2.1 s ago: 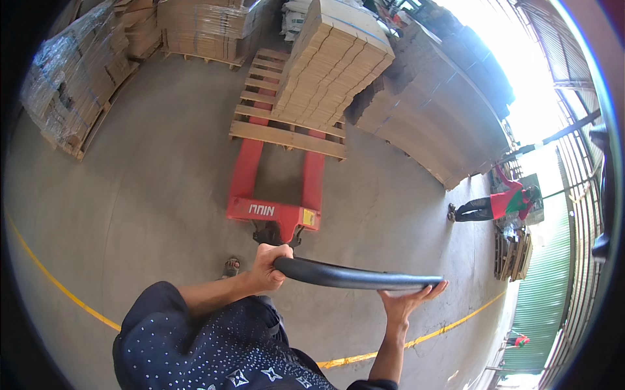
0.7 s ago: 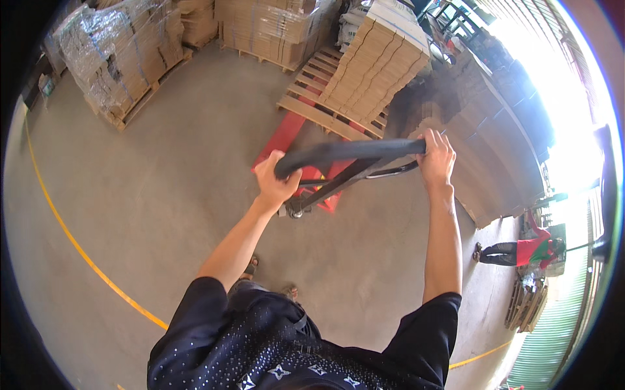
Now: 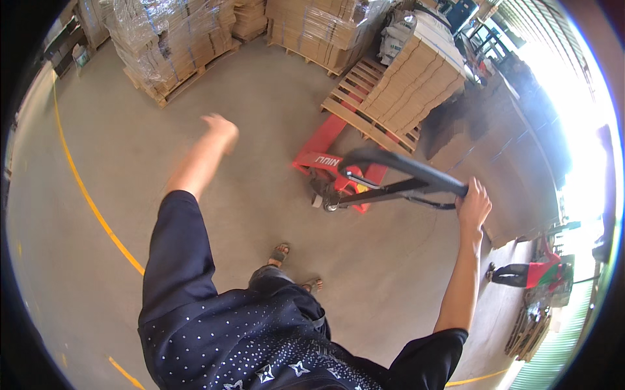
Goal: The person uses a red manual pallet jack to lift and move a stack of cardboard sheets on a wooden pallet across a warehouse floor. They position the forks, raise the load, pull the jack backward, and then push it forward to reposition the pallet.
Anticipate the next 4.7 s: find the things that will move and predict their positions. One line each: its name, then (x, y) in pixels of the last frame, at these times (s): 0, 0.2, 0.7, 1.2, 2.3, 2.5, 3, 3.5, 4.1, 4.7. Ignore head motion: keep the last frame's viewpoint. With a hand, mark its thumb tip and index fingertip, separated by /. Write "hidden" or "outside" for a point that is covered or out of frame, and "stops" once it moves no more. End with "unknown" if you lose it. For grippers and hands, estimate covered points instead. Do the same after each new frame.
red manual pallet jack: (340, 174) (345, 180) (405, 305) (340, 377) outside hidden hidden hidden hidden hidden
left hand: (232, 159)/(230, 136) (334, 276)/(354, 256) (349, 317)/(348, 302) outside unknown
right hand: (462, 197)/(469, 186) (460, 191)/(468, 181) (403, 321)/(407, 320) outside unknown

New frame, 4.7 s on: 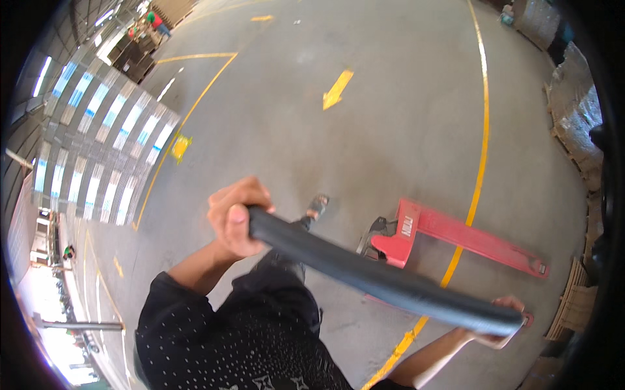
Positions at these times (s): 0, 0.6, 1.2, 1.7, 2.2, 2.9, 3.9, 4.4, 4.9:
red manual pallet jack: (398, 246) (437, 74) (486, 101) (510, 120) (504, 129) (527, 137) (573, 246) (568, 316) outside
left hand: (235, 196)/(267, 201) (403, 6)/(402, 20) outside/(435, 1) (485, 24)/(485, 34) (505, 45)/(504, 55) (544, 98)/(544, 107) unknown
right hand: (511, 299)/(512, 301) (530, 117)/(522, 126) (513, 89)/(516, 93) (535, 113)/(537, 117) (532, 129)/(532, 131) (521, 141)/(522, 142) (556, 250)/(556, 248) (539, 331)/(538, 325) outside

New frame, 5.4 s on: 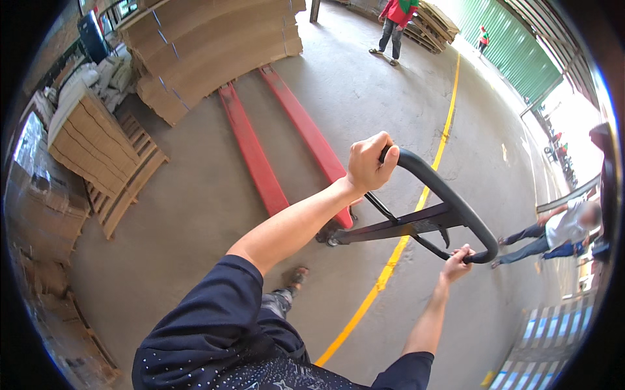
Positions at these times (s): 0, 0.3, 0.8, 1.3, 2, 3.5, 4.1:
red manual pallet jack: (330, 218) (362, 159) (397, 105) (376, 63) (364, 47) (341, 27) (347, 29)
left hand: (398, 149)/(387, 155) (401, 87)/(393, 97) (409, 53)/(407, 61) (415, 46)/(407, 50) (329, 26)/(334, 31) (385, 50)/(382, 51) outside/(322, 5)
right hand: (469, 245)/(461, 251) (470, 179)/(464, 185) (455, 100)/(453, 107) (411, 55)/(410, 58) (362, 34)/(363, 41) (402, 46)/(402, 43) (350, 4)/(352, 2)

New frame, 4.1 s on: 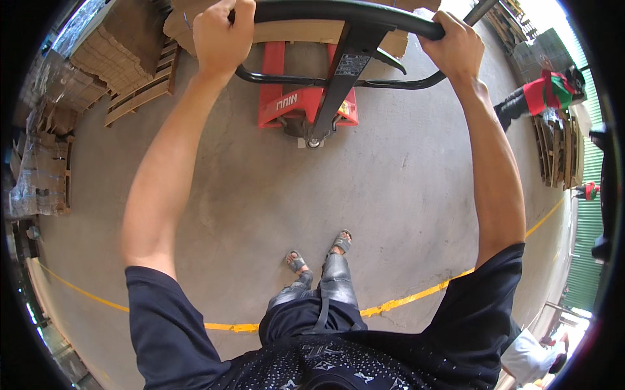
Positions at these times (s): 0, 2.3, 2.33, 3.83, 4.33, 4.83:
red manual pallet jack: (309, 105) (402, 205) (405, 204) (406, 118) (335, 107) (438, 159)
left hand: outside/(233, 14) (384, 228)/(367, 241) (382, 217)/(365, 227) (404, 292)/(400, 281) (404, 292)/(400, 289) (428, 230)/(412, 227)
right hand: (425, 28)/(437, 24) (456, 177)/(461, 178) (461, 163)/(465, 165) (475, 235)/(469, 219) (450, 251)/(446, 246) (477, 169)/(485, 161)

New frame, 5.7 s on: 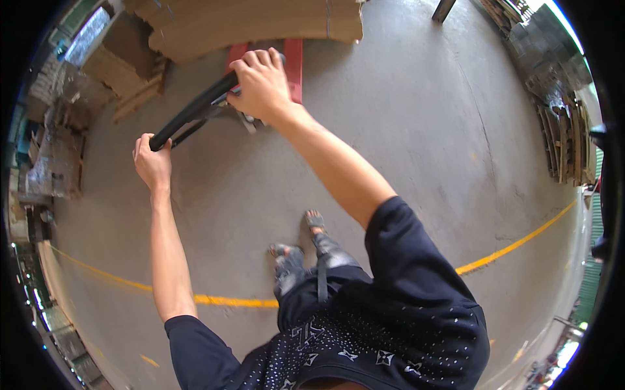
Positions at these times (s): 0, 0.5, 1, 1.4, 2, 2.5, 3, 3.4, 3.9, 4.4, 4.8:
red manual pallet jack: (260, 93) (228, 100) (220, 125) (220, 116) (229, 151) (219, 175) (170, 223) (122, 265) (56, 307) hidden hidden
stack of large strapped cardboard sheets: (254, 21) (254, 21) (254, 21) (254, 21) outside (204, 4) (125, 30) (64, 92) hidden hidden hidden
left hand: (168, 143)/(157, 143) (270, 254)/(267, 240) (238, 218)/(227, 208) (268, 239)/(264, 224) (246, 192)/(245, 189) (260, 217)/(259, 214) (238, 284)/(240, 278) (196, 347)/(199, 340) outside unknown
right hand: (233, 95)/(236, 68) (302, 197)/(309, 194) (307, 164)/(314, 162) (298, 180)/(305, 177) (292, 139)/(309, 147) (315, 168)/(336, 176) (314, 254)/(330, 263) (253, 357)/(258, 373) outside unknown

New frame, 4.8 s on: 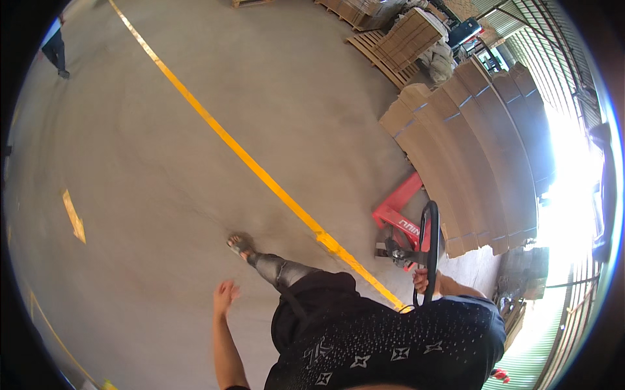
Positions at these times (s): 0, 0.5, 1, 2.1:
red manual pallet jack: (402, 226) (406, 163) (373, 80) outside
stack of large strapped cardboard sheets: (469, 161) (468, 99) (452, 34) outside
left hand: (231, 283)/(233, 282) (182, 291)/(187, 294) (123, 117)/(127, 121) (152, 12)/(152, 15)
right hand: (417, 269)/(417, 275) (410, 220)/(410, 225) (368, 111)/(358, 110) outside

